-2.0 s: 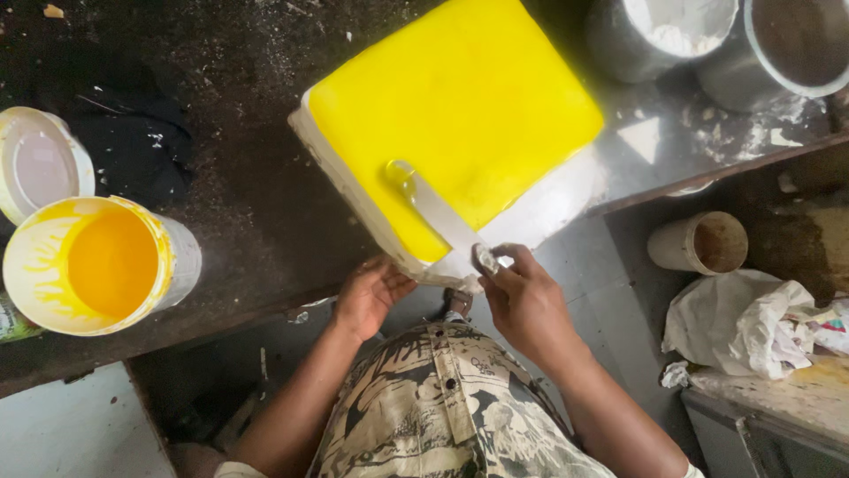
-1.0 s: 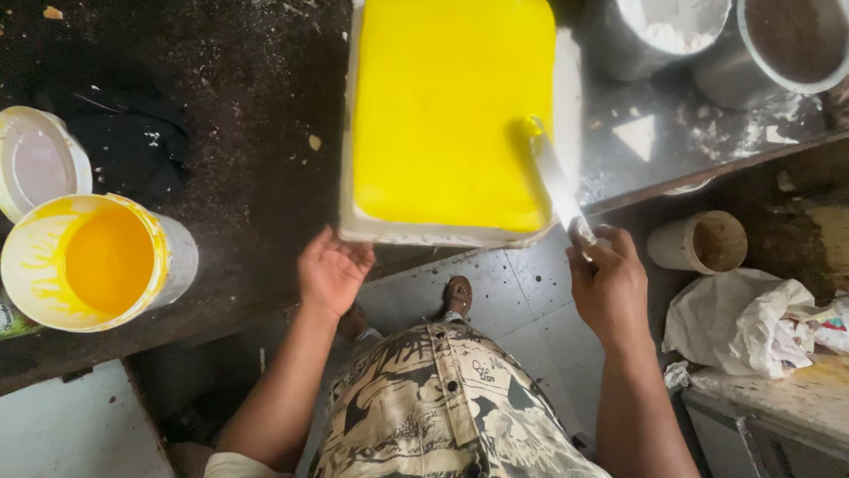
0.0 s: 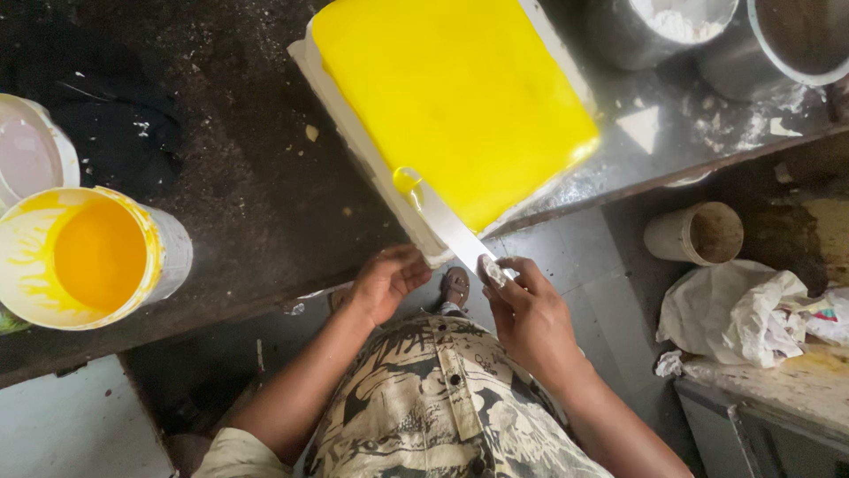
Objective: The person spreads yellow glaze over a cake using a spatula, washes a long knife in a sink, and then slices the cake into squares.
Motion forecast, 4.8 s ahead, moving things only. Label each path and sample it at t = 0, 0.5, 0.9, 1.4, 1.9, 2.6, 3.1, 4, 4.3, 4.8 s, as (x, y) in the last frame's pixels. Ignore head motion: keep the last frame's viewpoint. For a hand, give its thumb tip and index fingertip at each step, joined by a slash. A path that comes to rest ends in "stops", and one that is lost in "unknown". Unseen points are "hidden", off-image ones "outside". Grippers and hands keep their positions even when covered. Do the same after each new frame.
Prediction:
yellow glazed cake on board: (448, 106) (447, 106) (447, 96) (446, 99) (444, 89) (450, 77) (450, 77) (430, 98) (429, 97) (437, 97)
black-handled metal spatula: (459, 239) (533, 201) (580, 185) (580, 168) (434, 193) (180, 228) (206, 234) (587, 132) (578, 134) (538, 136)
left hand: (411, 255)/(419, 249) (426, 257)/(436, 255) (426, 230)/(438, 235) (284, 209)/(332, 198) (302, 221)/(358, 210) (155, 292)/(150, 287) (144, 273)/(116, 274) (327, 211)/(346, 197) (325, 217)/(341, 200) (325, 218)/(341, 200)
right hand: (489, 292)/(485, 277) (549, 255)/(547, 244) (584, 236)/(591, 207) (589, 219)/(591, 196) (469, 232)/(457, 210) (249, 243)/(236, 232) (228, 236)/(224, 236) (581, 200)/(591, 172) (578, 193)/(585, 179) (541, 192)/(546, 166)

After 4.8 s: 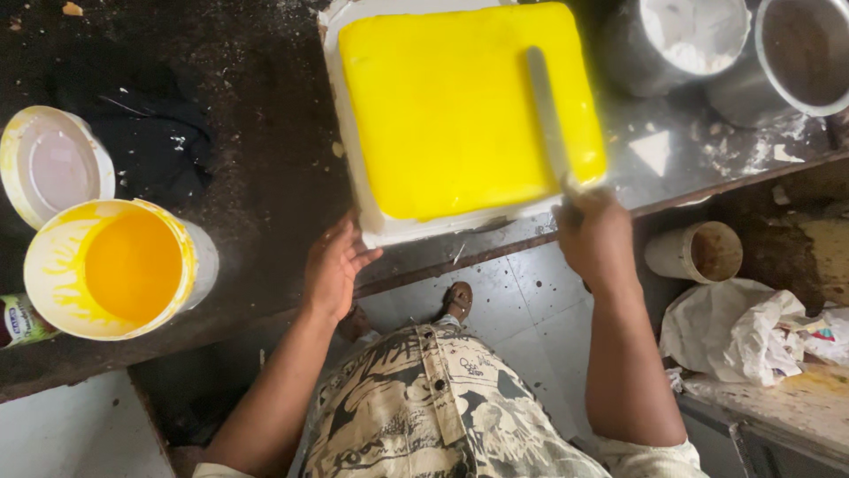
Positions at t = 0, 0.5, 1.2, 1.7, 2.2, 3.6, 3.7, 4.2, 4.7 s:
yellow glazed cake on board: (467, 114) (463, 112) (474, 109) (474, 109) (452, 122) (463, 175) (472, 151) stops
black-handled metal spatula: (557, 153) (440, 213) (258, 223) (439, 243) (592, 197) (448, 299) (383, 281) (308, 241) (315, 242)
left hand: (345, 227)/(360, 209) (327, 221)/(355, 209) (238, 291)/(267, 267) (348, 240)/(348, 226) (387, 247)/(401, 245) (317, 255)/(359, 250) (308, 267)/(347, 260) (302, 309)/(336, 294) (324, 305)/(355, 289)
right hand: (559, 207)/(564, 181) (470, 259)/(472, 250) (296, 272)/(288, 259) (472, 318)/(468, 294) (585, 274)/(606, 234) (475, 335)/(466, 313) (439, 334)/(420, 312) (353, 287)/(342, 273) (346, 299)/(333, 249)

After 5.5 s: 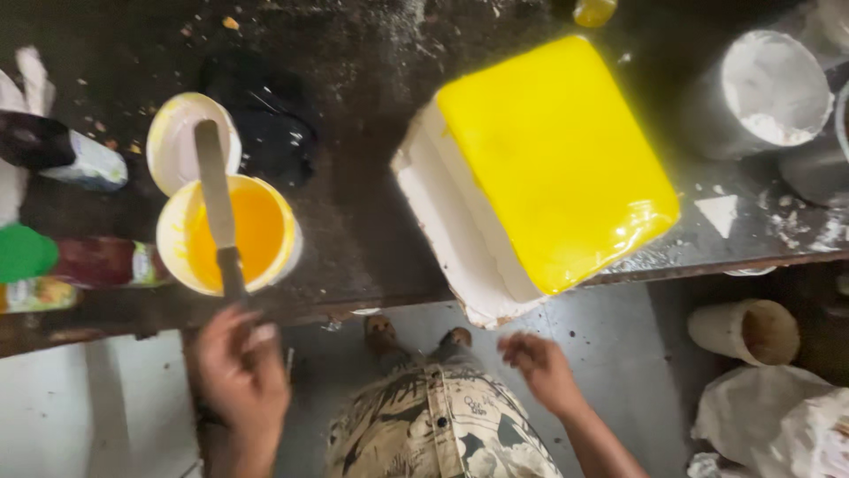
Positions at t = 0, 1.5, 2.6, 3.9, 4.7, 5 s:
black-handled metal spatula: (223, 232) (205, 268) (205, 268) hidden hidden hidden
long knife with wooden handle: hidden outside outside outside (841, 321) (825, 323)
left hand: (273, 330)/(238, 312) outside/(374, 18) (472, 57)/(464, 67) (750, 430)/(719, 411) (763, 327)/(736, 313) (763, 323)/(737, 310)
right hand: (507, 355)/(499, 347) (637, 261)/(623, 235) (641, 334)/(624, 314) outside outside outside

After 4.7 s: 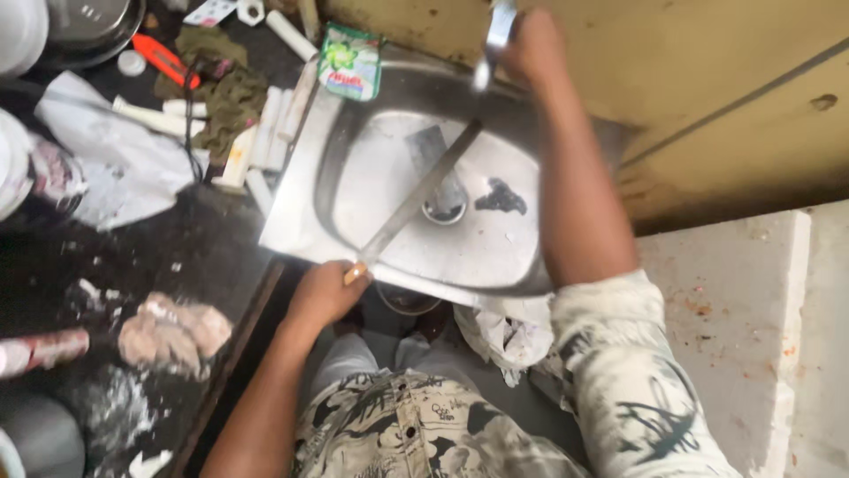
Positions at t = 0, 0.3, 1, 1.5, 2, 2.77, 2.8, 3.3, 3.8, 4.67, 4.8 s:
long knife with wooden handle: (409, 210) (411, 217) (410, 185) (433, 206) (431, 214) (425, 198) (426, 193) (426, 221) (425, 217) (414, 202) (409, 225)
small dark scrubbing cloth: (500, 198) (500, 198) (402, 220) (440, 207) (449, 197) (422, 208) (407, 215) (486, 189) (498, 179) (439, 187) (495, 171)
left hand: (371, 279)/(357, 284) (371, 274)/(361, 277) (372, 244)/(359, 251) (393, 254)/(378, 253) (390, 258)/(374, 259) (380, 251)/(366, 252) (382, 249)/(368, 251) (371, 266)/(353, 266) (371, 266)/(353, 265) (366, 262)/(348, 265) (356, 276)/(340, 274)
right hand: (487, 43)/(513, 26) (488, 65)/(504, 54) (428, 204)/(416, 209) (437, 195)/(433, 195) (449, 189)/(438, 190) (443, 196)/(423, 192) (435, 200)/(416, 198) (461, 174)/(456, 176) (468, 170)/(459, 176) (438, 185)/(438, 185) (469, 167)/(459, 166)

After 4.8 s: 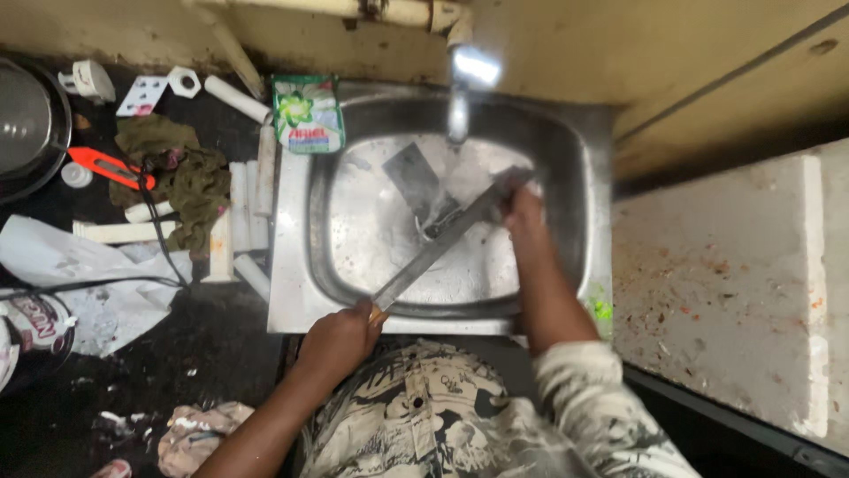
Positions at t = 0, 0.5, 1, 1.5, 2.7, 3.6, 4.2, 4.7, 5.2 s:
long knife with wooden handle: (427, 256) (424, 239) (387, 250) (405, 221) (379, 290) (390, 275) (435, 288) (433, 393) outside
small dark scrubbing cloth: (507, 190) (455, 211) (511, 197) (499, 195) (499, 195) (499, 195) (499, 195) (499, 195) hidden
left hand: (383, 312)/(369, 311) (395, 289)/(380, 291) (348, 305)/(331, 307) (365, 282)/(351, 285) (331, 362)/(320, 368) (394, 327)/(408, 348) (435, 372)/(424, 369) (461, 474)/outside outside
right hand: (492, 184)/(482, 184) (462, 206)/(457, 210) (505, 186)/(505, 188) (419, 200)/(414, 203) (483, 158)/(487, 164) (414, 231)/(419, 227) (490, 133)/(491, 137) (605, 176)/(593, 168) (454, 428)/(449, 421)

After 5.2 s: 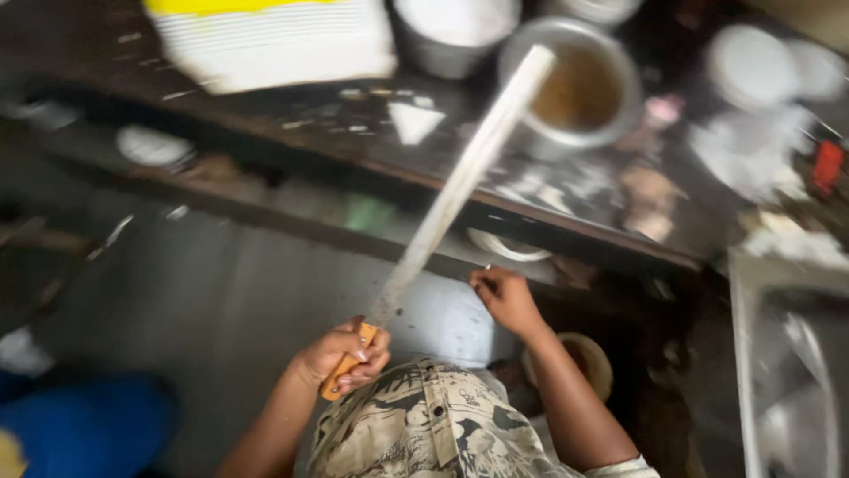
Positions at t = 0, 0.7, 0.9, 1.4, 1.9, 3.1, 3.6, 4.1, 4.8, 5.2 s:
black-handled metal spatula: hidden hidden outside outside outside hidden (216, 35) stops
long knife with wooden handle: (438, 223) (157, 255) (133, 247) (66, 144) (70, 105) (129, 131) (104, 121) (27, 20) (189, 188) (359, 182)
left hand: (365, 352)/(360, 355) (172, 351)/(179, 355) (145, 317)/(148, 321) (40, 202)/(49, 209) (35, 135)/(34, 165) (62, 163)/(54, 175) (36, 152)/(27, 163) outside (76, 163)/(73, 151) (239, 193)/(240, 183)
right hand: (477, 285)/(475, 277) (255, 222)/(252, 217) (107, 133)/(107, 110) outside (67, 15)/outside (241, 180)/(261, 184) (265, 172)/(283, 184) (61, 75)/(82, 90) (375, 229)/(390, 214) (357, 248)/(373, 233)

